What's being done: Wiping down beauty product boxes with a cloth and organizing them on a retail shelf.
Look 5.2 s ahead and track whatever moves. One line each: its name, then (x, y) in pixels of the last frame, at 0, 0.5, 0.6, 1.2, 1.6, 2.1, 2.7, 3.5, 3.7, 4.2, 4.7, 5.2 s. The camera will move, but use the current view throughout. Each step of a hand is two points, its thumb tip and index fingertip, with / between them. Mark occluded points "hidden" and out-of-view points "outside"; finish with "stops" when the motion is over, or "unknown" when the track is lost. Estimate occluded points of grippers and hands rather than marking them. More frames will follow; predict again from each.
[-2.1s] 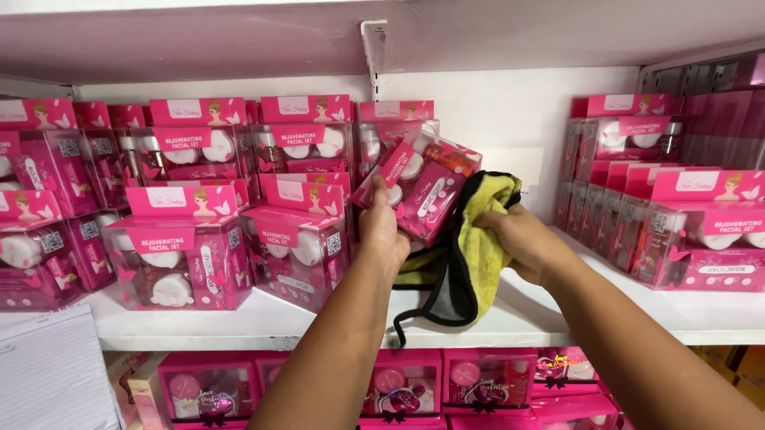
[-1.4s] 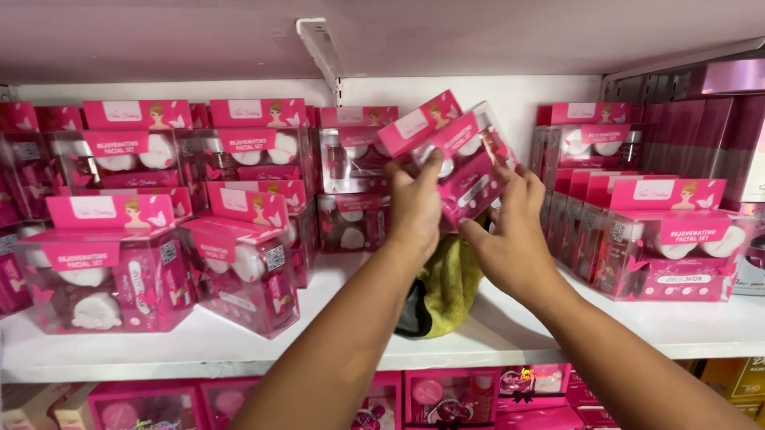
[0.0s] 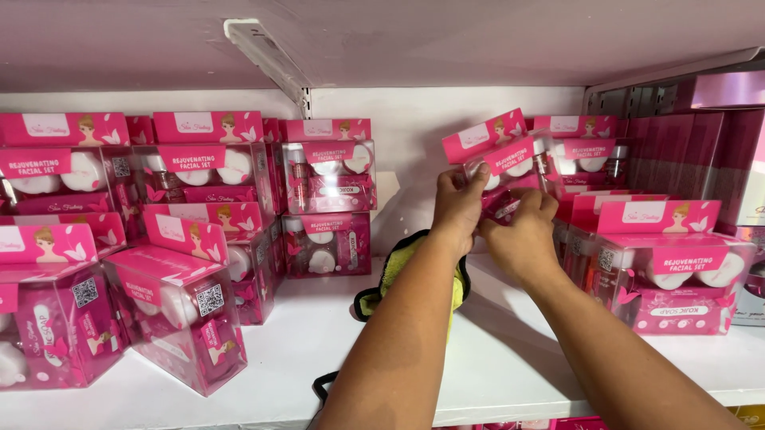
pink facial set box: (504, 165) (511, 164) (511, 163) (541, 160) (561, 159) (574, 156) stops
pink facial set box: (329, 167) (329, 167) (329, 167) (329, 167) (329, 167) (329, 167) (329, 167) (329, 167) (329, 167) (329, 167) (316, 164) (311, 159)
left hand: (484, 164)/(470, 171) (501, 170)/(454, 163) (500, 174)/(454, 167) (513, 164)/(507, 163) (513, 168)/(524, 185) (524, 191)/(501, 175) (510, 221)/(484, 187) (347, 215)/(308, 179) (331, 215)/(295, 184) (305, 191)/(285, 172) (319, 204)/(287, 184) (300, 199)/(269, 183)
right hand: (482, 226)/(519, 191) (489, 221)/(525, 198) (495, 223)/(528, 192) (508, 208)/(525, 186) (514, 211)/(508, 190) (494, 227)/(498, 203) (498, 218)/(533, 185) (433, 230)/(438, 159) (394, 227)/(402, 158) (357, 229)/(367, 175) (326, 211)/(354, 172) (333, 207)/(371, 168)

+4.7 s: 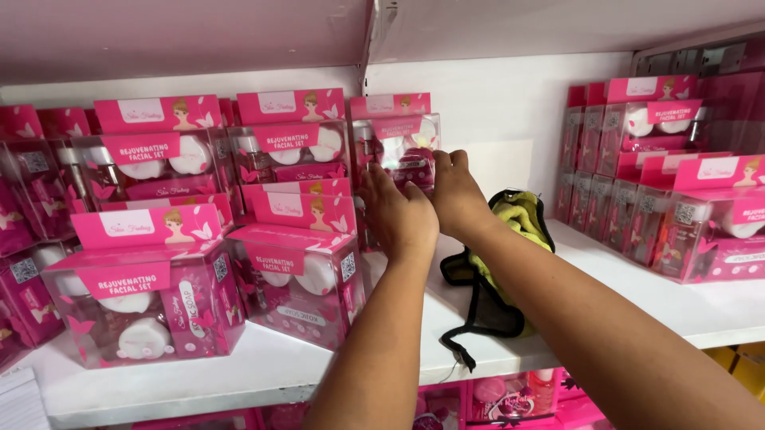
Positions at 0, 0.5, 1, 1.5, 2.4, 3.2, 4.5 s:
yellow and gray cleaning cloth: (496, 269) (496, 269) (496, 269) (496, 269) (496, 269) (523, 272) (461, 227)
pink facial set box: (396, 143) (386, 140) (385, 141) (382, 138) (416, 153) (417, 225) (403, 261)
left hand: (406, 183)/(370, 165) (388, 179)/(351, 165) (390, 185)/(352, 169) (393, 201)/(361, 176) (395, 174)/(364, 179) (410, 221)/(378, 225) (402, 246)/(411, 246)
right hand: (416, 189)/(439, 149) (412, 186)/(444, 145) (413, 190)/(433, 158) (408, 162)/(435, 144) (466, 160)/(459, 159) (502, 280)/(496, 250) (436, 294)/(419, 195)

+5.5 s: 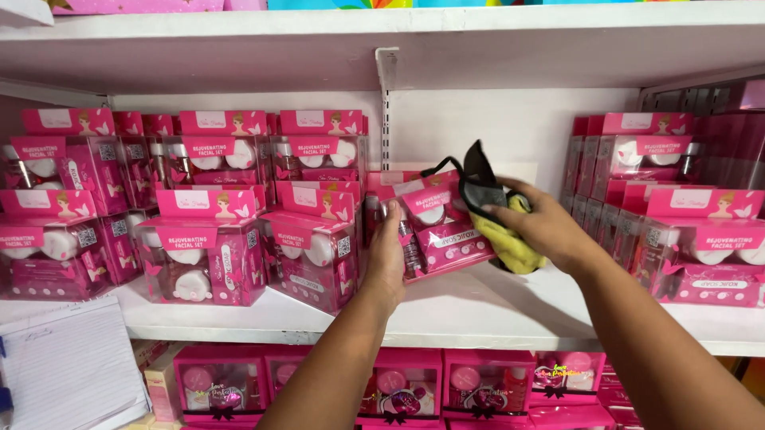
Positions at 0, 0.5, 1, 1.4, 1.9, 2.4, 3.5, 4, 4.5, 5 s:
yellow and gray cleaning cloth: (497, 217) (460, 251) (494, 224) (461, 227) (464, 180) (478, 204) (441, 210) (486, 201) (509, 228) (514, 204)
pink facial set box: (436, 227) (460, 183) (494, 176) (430, 199) (440, 223) (425, 208) (442, 183) (428, 209) (440, 212) (423, 208)
left hand: (392, 202)/(396, 205) (407, 188)/(432, 194) (438, 193)/(426, 199) (429, 200)/(439, 201) (422, 218)/(425, 199) (404, 212)/(404, 206) (421, 213)/(414, 193) (411, 224)/(407, 210) (398, 222)/(399, 217) (399, 219)/(393, 201)
right hand: (490, 210)/(488, 183) (470, 229)/(466, 220) (492, 208)/(508, 183) (457, 266)/(459, 225) (457, 211)/(468, 155) (480, 243)/(466, 203) (447, 224)/(463, 193) (472, 219)/(478, 187) (508, 209)/(501, 197) (504, 218)/(519, 195)

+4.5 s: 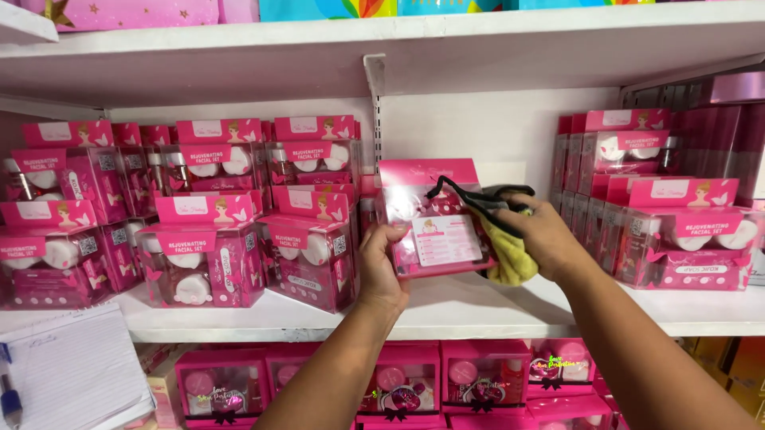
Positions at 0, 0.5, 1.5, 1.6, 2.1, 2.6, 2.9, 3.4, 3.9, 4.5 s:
yellow and gray cleaning cloth: (502, 233) (504, 210) (480, 268) (487, 266) (513, 258) (515, 196) (422, 207) (455, 215) (483, 237) (511, 228)
pink facial set box: (435, 220) (418, 217) (458, 219) (466, 221) (452, 238) (432, 225) (439, 265) (424, 233) (422, 217) (423, 212)
left hand: (394, 230)/(395, 225) (395, 228)/(389, 210) (420, 228)/(441, 209) (433, 232)/(446, 209) (406, 222)/(413, 218) (389, 224)/(394, 227) (409, 238)/(402, 236) (406, 228)/(397, 227) (389, 218)/(389, 216) (378, 217)/(389, 214)
right hand: (500, 215)/(492, 203) (495, 223)/(508, 202) (449, 229)/(470, 220) (463, 226)/(483, 222) (487, 235)/(486, 219) (505, 192)/(526, 194) (432, 207)/(445, 172) (482, 223)/(460, 180) (483, 235)/(489, 186) (493, 229)/(508, 186)

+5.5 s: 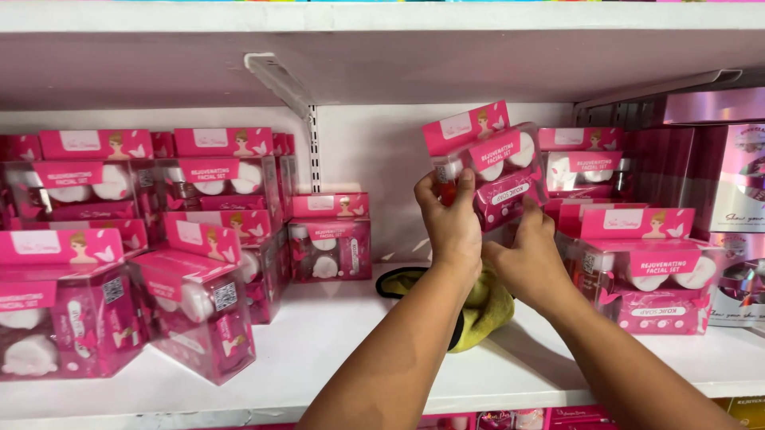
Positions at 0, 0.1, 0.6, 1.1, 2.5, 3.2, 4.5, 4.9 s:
pink facial set box: (490, 167) (495, 166) (512, 176) (517, 183) (564, 176) (586, 174) stops
left hand: (467, 173)/(446, 172) (476, 169)/(453, 167) (490, 178)/(469, 172) (495, 185)/(474, 181) (544, 195)/(516, 183) (506, 214)/(475, 183) (402, 245)/(363, 202) (337, 246)/(324, 213)
right hand: (487, 245)/(532, 195) (490, 245)/(534, 197) (497, 257)/(537, 212) (506, 257)/(545, 220) (530, 240)/(528, 215) (523, 248)/(527, 212) (436, 271)/(442, 215) (362, 269)/(368, 214)

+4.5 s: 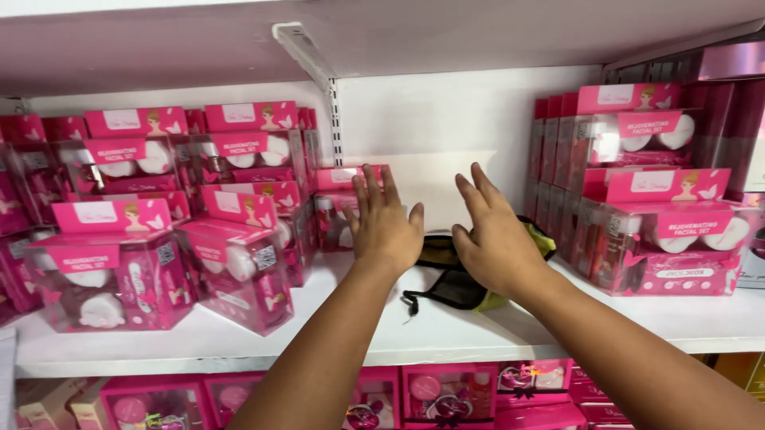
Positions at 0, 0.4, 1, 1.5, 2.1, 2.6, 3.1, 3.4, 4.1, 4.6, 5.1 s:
yellow and gray cleaning cloth: (472, 272) (472, 272) (472, 272) (472, 272) (472, 272) (466, 266) (466, 207) (324, 199) (356, 206) (415, 237) (380, 270)
pink facial set box: (237, 262) (237, 262) (211, 256) (288, 247) (368, 236) (357, 240) (364, 240) (378, 251) (355, 245) (371, 247) (364, 245)
left hand: (420, 207)/(380, 166) (356, 211)/(342, 179) (278, 200)/(277, 157) (280, 219)/(230, 159) (352, 259)/(285, 201) (339, 274)/(280, 209) (338, 258)/(304, 216) (343, 262)/(307, 214) (331, 275)/(316, 211) (331, 276)/(312, 215) (331, 274)/(307, 214)
right hand: (455, 231)/(461, 174) (381, 230)/(386, 177) (253, 267)/(283, 214) (317, 253)/(328, 218) (422, 244)/(429, 212) (437, 283)/(435, 259) (494, 173)/(493, 168) (337, 209)/(357, 131) (312, 269)/(292, 212) (409, 233)/(444, 197) (376, 273)/(423, 226)

